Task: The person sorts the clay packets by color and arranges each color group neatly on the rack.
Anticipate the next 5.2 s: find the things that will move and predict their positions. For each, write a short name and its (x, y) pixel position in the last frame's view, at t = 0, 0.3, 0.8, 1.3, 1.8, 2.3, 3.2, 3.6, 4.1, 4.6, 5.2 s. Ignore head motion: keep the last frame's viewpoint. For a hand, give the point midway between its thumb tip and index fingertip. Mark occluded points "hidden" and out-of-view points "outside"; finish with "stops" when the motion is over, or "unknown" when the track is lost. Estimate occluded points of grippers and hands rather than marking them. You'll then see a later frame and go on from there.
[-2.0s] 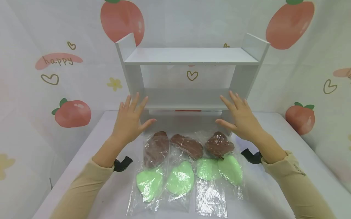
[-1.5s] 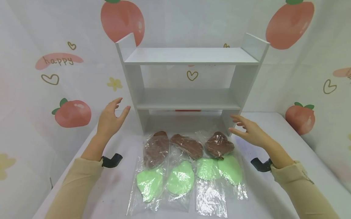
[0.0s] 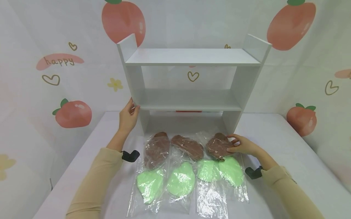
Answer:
brown clay packet: (219, 147) (220, 147) (220, 144) (220, 142) (219, 139) (215, 137) (213, 125) (209, 115) (205, 104) (197, 89) (184, 69)
right hand: (226, 144) (225, 143) (225, 139) (227, 135) (225, 133) (223, 130) (223, 116) (221, 108) (218, 99) (213, 84) (200, 66)

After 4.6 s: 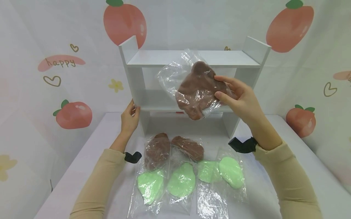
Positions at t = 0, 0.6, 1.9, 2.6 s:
brown clay packet: (199, 90) (185, 71) (159, 54) (150, 56)
right hand: (214, 85) (200, 68) (172, 47) (163, 52)

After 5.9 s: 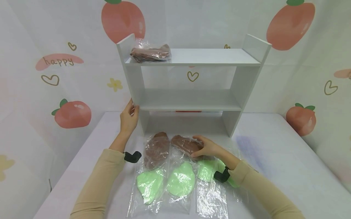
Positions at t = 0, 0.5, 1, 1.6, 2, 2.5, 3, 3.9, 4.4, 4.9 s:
brown clay packet: (187, 147) (187, 148) (189, 147) (192, 143) (195, 139) (198, 135) (204, 129) (213, 117) (215, 109) (221, 98)
right hand: (190, 146) (191, 147) (190, 144) (194, 140) (197, 137) (200, 133) (208, 127) (219, 115) (225, 108) (233, 100)

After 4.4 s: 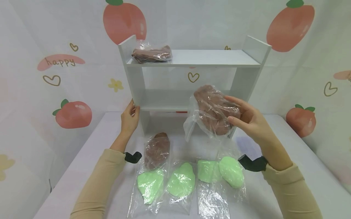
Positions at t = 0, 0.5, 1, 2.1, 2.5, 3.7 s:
brown clay packet: (216, 109) (222, 99) (227, 87) (220, 57) (212, 53) (197, 53)
right hand: (226, 108) (233, 100) (240, 90) (231, 54) (220, 48) (202, 47)

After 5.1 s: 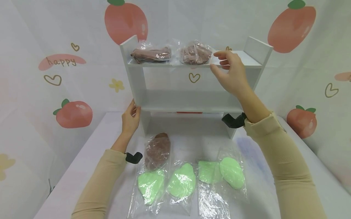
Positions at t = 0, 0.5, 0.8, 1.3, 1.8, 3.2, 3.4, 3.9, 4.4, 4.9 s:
brown clay packet: (157, 151) (157, 151) (157, 151) (157, 151) (157, 151) (158, 151) (158, 151) (158, 152) (161, 151) (165, 150)
right hand: (212, 59) (206, 83) (195, 105) (185, 125) (176, 139) (164, 155) (164, 156) (165, 156) (168, 149) (172, 146)

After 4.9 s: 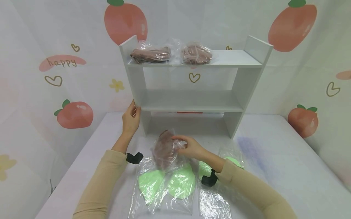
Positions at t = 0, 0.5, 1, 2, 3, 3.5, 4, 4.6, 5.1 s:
brown clay packet: (166, 150) (170, 146) (175, 141) (185, 130) (211, 114) (222, 99) (233, 83) (238, 60) (235, 47)
right hand: (172, 146) (179, 142) (185, 138) (200, 128) (226, 113) (241, 103) (254, 87) (258, 55) (254, 38)

